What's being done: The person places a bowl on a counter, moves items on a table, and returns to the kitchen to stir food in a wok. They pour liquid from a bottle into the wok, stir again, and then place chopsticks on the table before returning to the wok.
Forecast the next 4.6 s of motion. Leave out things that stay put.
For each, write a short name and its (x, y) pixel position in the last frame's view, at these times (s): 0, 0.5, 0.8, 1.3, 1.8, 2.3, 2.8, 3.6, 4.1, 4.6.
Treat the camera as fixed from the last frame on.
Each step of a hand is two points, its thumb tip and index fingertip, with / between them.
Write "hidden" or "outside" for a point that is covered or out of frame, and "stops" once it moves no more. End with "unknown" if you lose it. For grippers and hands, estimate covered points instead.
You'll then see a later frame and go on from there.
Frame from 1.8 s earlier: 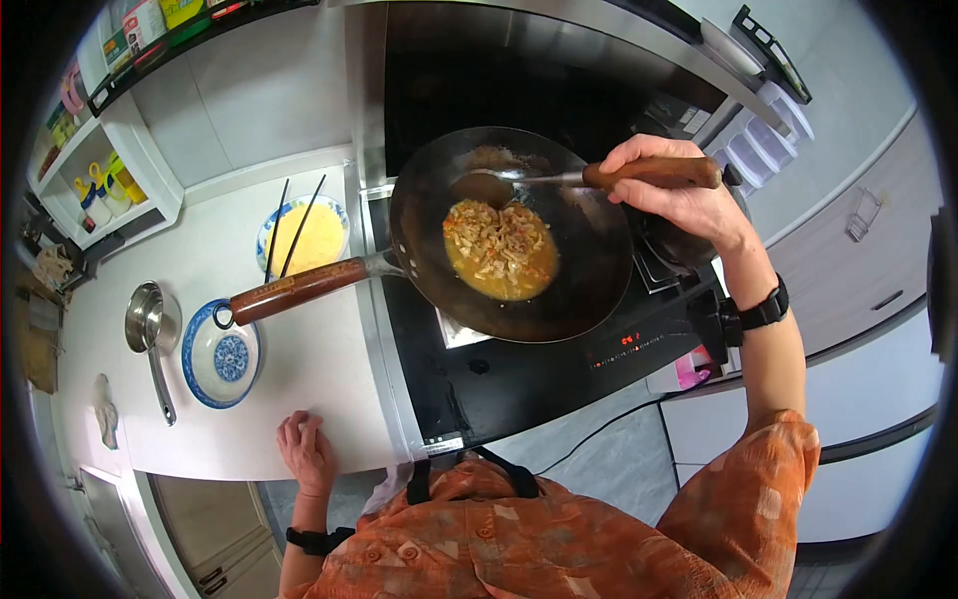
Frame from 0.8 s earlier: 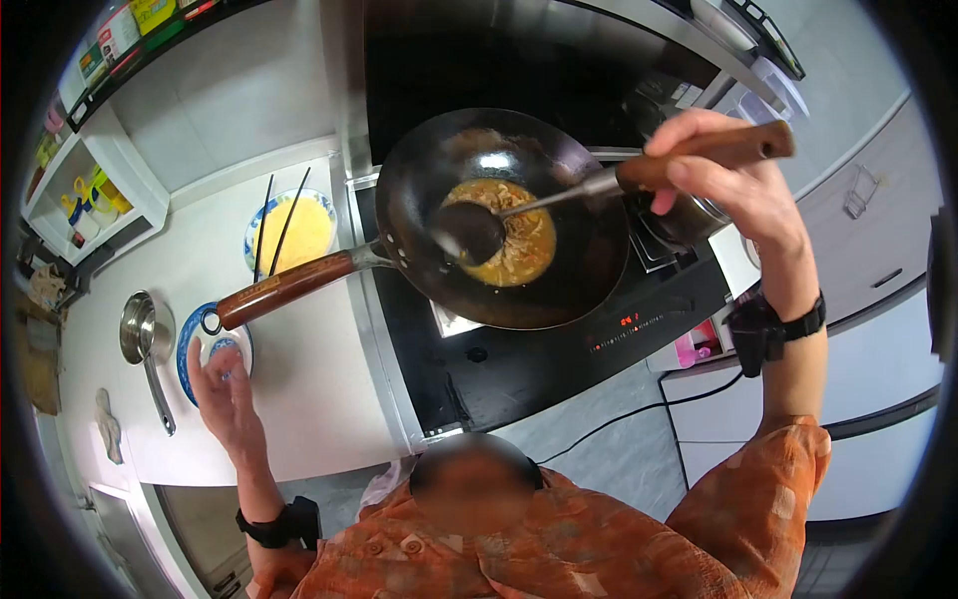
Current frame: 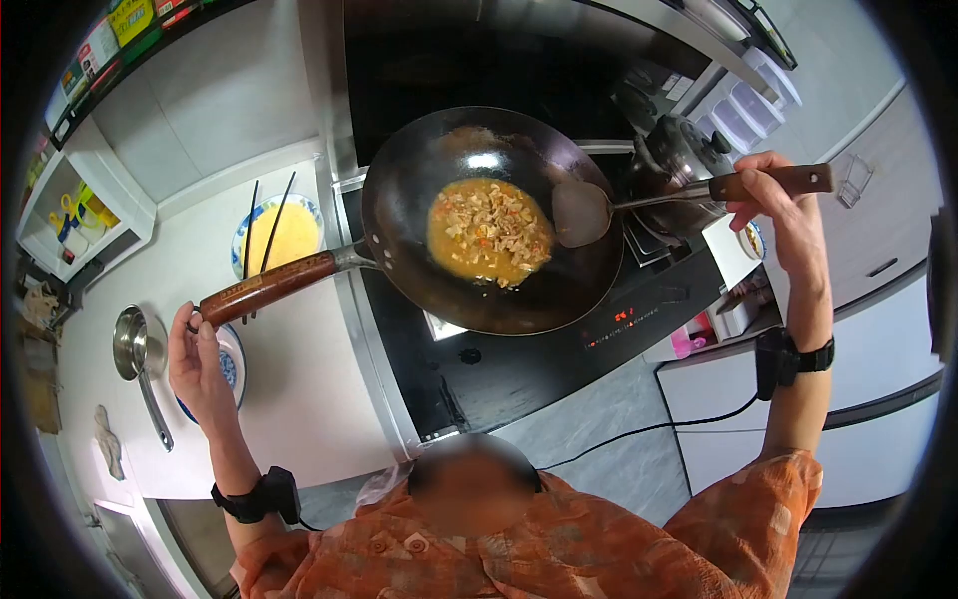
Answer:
metal spatula with wooden handle: (689, 193) (622, 170) (585, 160) (572, 152) (612, 202) (659, 251) (609, 194) (524, 343) (318, 410) (334, 374)
left hand: (203, 328)/(190, 304) (203, 326)/(188, 303) (204, 328)/(187, 303) (206, 330)/(186, 304) (210, 335)/(180, 307) (237, 375)/(205, 350) (321, 436)/(303, 415) (321, 435)/(300, 417) (255, 522)/(247, 514) (211, 529)/(205, 521)
right hand: (747, 173)/(738, 171) (667, 174)/(664, 161) (627, 186)/(619, 163) (627, 122)/(616, 122) (683, 199)/(671, 181) (739, 270)/(729, 247) (654, 226)/(651, 206) (529, 442)/(526, 432) (291, 474)/(282, 471) (306, 439)/(288, 423)

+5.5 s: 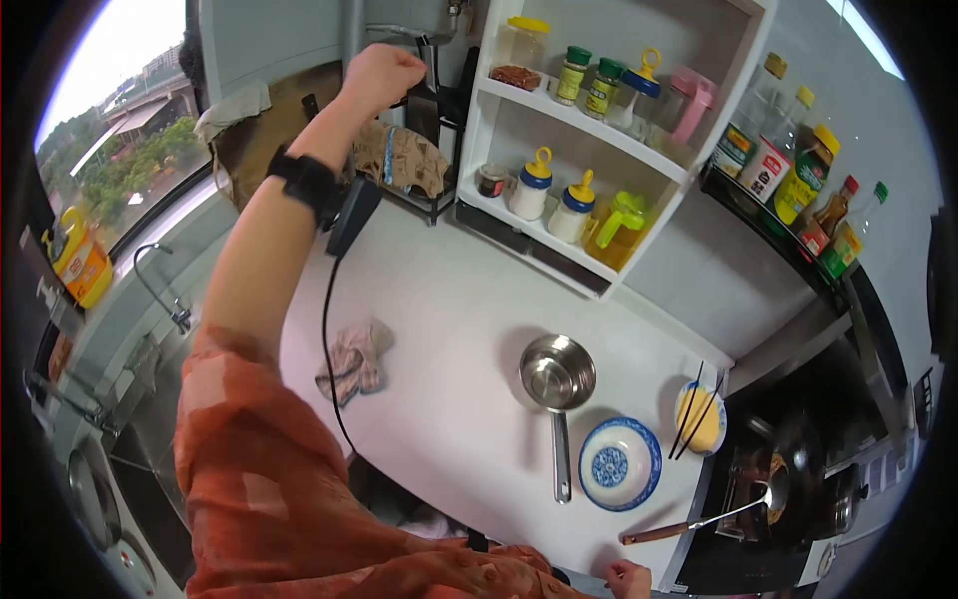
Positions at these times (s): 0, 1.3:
left hand: (420, 72)/(418, 70) (427, 6)/(428, 12)

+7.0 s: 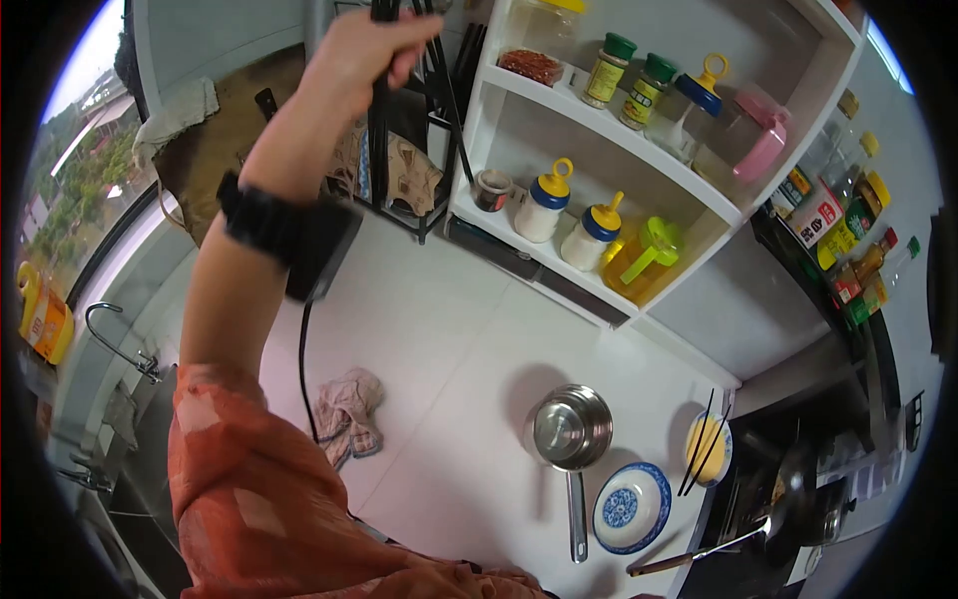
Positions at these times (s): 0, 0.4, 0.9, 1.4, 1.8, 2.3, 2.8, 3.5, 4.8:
bunch of black chopsticks: (389, 82) (527, 413) (528, 460) (536, 463) (598, 468) (623, 458) (615, 458) (614, 468) (611, 475)
few black chopsticks: hidden hidden hidden hidden hidden hidden (458, 52) (324, 57) (445, 37)
left hand: (441, 26)/(416, 42) (573, 412)/(564, 413) (571, 445)/(578, 437) (567, 419)/(572, 435) (453, 105)/(453, 101) (458, 69)/(458, 62) (461, 59)/(451, 55) (308, 44)/(281, 48) (454, 43)/(442, 41)
right hand: outside (597, 526)/(605, 491) (541, 485)/(520, 489) (495, 501)/(497, 515) (560, 514)/(557, 517) (581, 508)/(577, 516) (573, 511)/(576, 531) (574, 518)/(580, 538) (571, 526)/(572, 543)

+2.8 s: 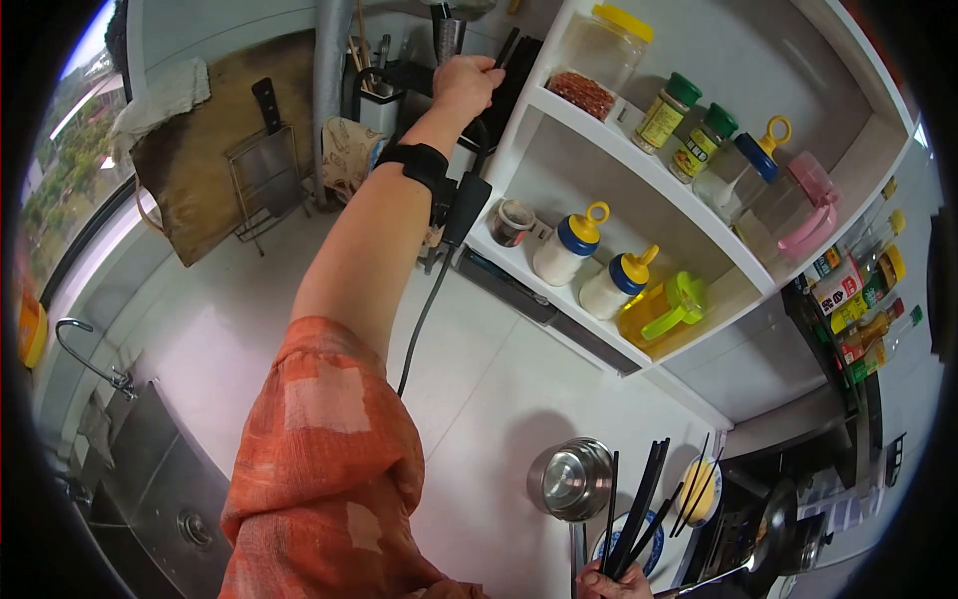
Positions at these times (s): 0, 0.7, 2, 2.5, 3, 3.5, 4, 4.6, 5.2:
bunch of black chopsticks: (632, 524) (630, 533) (625, 539) stops
few black chopsticks: (497, 63) (339, 48) (488, 45) (475, 57) (430, 171) (459, 134) (429, 76) (478, 99) (480, 81)
left hand: (500, 72)/(487, 65) (323, 30)/(289, 32) (500, 53)/(483, 48) (493, 71)/(469, 74) (442, 113)/(418, 105) (440, 106)/(453, 103) (458, 71)/(468, 89) (489, 96)/(479, 103) (489, 87)/(470, 83)

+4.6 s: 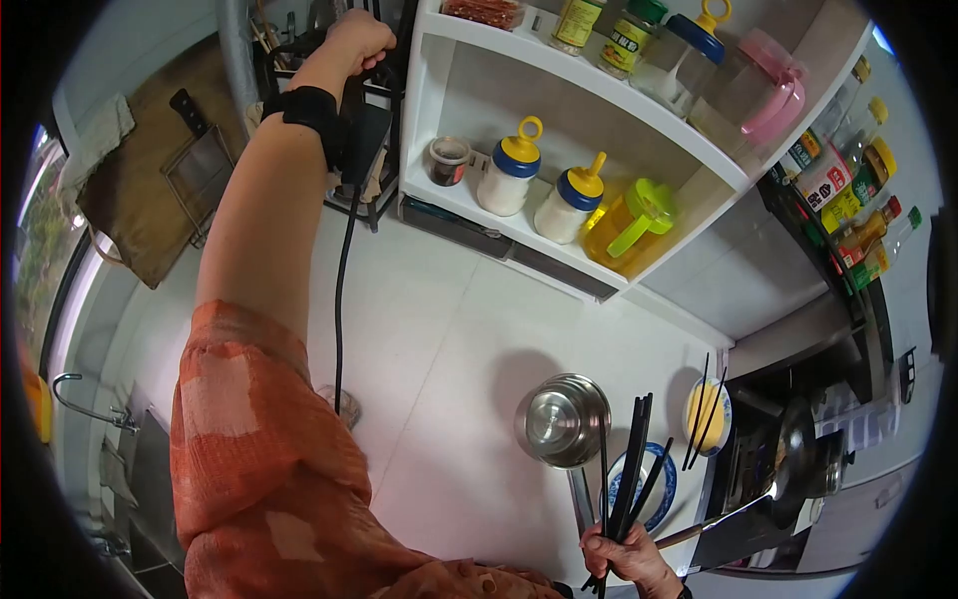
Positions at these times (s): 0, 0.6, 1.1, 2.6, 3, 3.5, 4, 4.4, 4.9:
bunch of black chopsticks: (623, 494) (622, 492) (624, 493) (626, 509) (632, 521) (628, 509) (627, 503) (627, 515) (630, 502)
few black chopsticks: (379, 45) (379, 28) (364, 27) hidden outside outside (379, 16) (350, 8) (391, 7)
left hand: (391, 39)/(380, 49) (389, 31)/(371, 33) (378, 34)/(354, 31) outside outside outside (382, 30)/(375, 14) (360, 38)/(360, 23) (394, 24)/(384, 18)
right hand: (590, 541)/(583, 543) (590, 540)/(582, 541) (591, 539)/(585, 540) (601, 558)/(589, 561) (597, 571)/(591, 570) (602, 550)/(594, 551) (598, 547)/(589, 547) (597, 558)/(590, 559) (600, 544)/(593, 548)

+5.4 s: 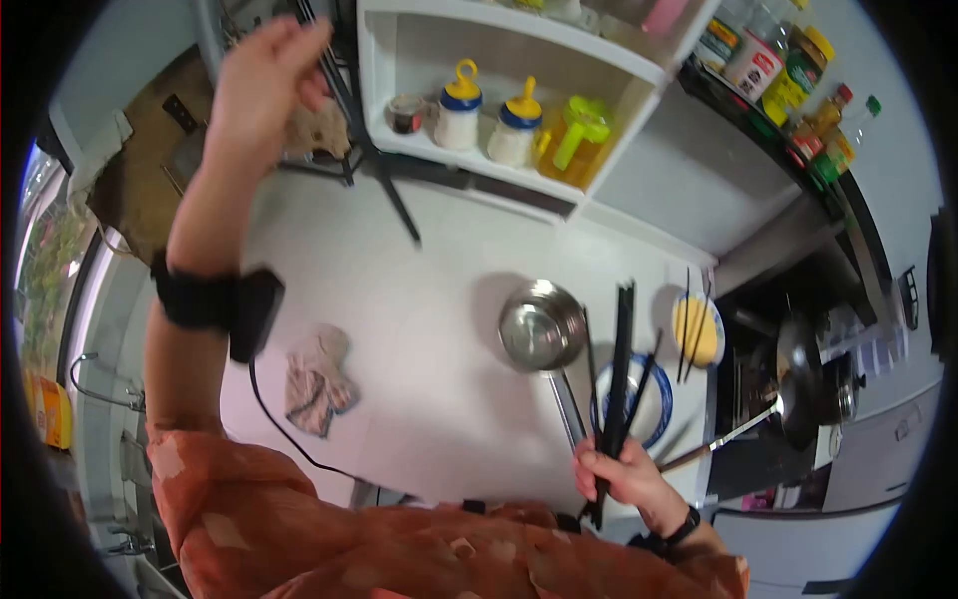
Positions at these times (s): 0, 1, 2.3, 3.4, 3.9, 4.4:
bunch of black chopsticks: (614, 404) (519, 510) (479, 527) outside hidden hidden
left hand: (328, 25)/(327, 46) (539, 501)/(539, 465) (482, 515)/(489, 497) outside unknown
right hand: (584, 457)/(578, 462) (518, 537)/(515, 539) (504, 560)/(510, 561) outside unknown

